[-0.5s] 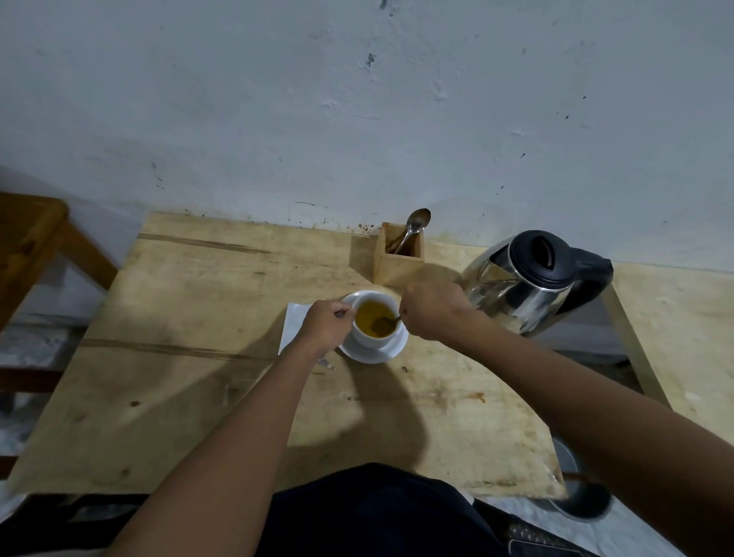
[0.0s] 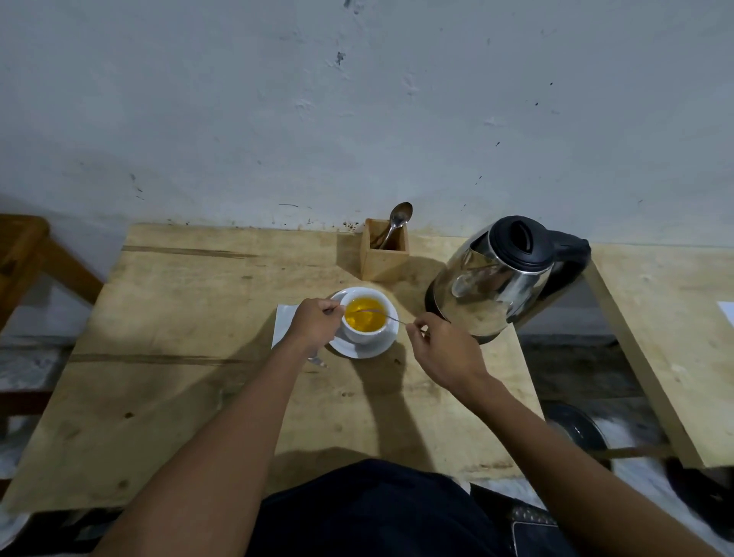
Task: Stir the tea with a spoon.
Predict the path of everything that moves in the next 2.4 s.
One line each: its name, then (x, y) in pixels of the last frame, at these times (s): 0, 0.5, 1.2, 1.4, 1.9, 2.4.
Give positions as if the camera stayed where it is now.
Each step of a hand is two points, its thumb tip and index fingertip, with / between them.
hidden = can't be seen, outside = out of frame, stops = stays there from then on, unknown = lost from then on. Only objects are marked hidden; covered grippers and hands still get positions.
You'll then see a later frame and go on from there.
metal teaspoon: (388, 317) (394, 318) (429, 301) (424, 323) (407, 321) (412, 323)
right hand: (410, 321)/(414, 325) (412, 335)/(408, 341) (436, 334)/(434, 340) (431, 348)/(427, 350) (420, 341)/(419, 355) (421, 343)/(414, 355)

